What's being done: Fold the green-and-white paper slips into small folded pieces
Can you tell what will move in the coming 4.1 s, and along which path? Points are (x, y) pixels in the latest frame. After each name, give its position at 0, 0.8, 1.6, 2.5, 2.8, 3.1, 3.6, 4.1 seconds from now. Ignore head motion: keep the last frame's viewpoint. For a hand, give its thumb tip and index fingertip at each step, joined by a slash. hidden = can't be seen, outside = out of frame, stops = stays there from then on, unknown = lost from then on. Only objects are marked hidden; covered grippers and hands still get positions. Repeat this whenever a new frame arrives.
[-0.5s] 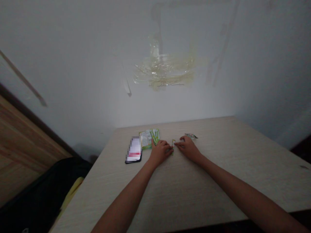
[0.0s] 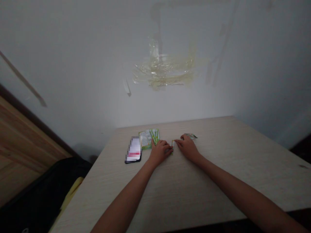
right hand: (178, 143)/(175, 141) (177, 145)/(175, 146) (177, 149)/(175, 150) (177, 156)/(176, 158) (176, 155)/(175, 156) (177, 149)/(175, 149) (176, 156)/(175, 157) (177, 151)/(176, 152)

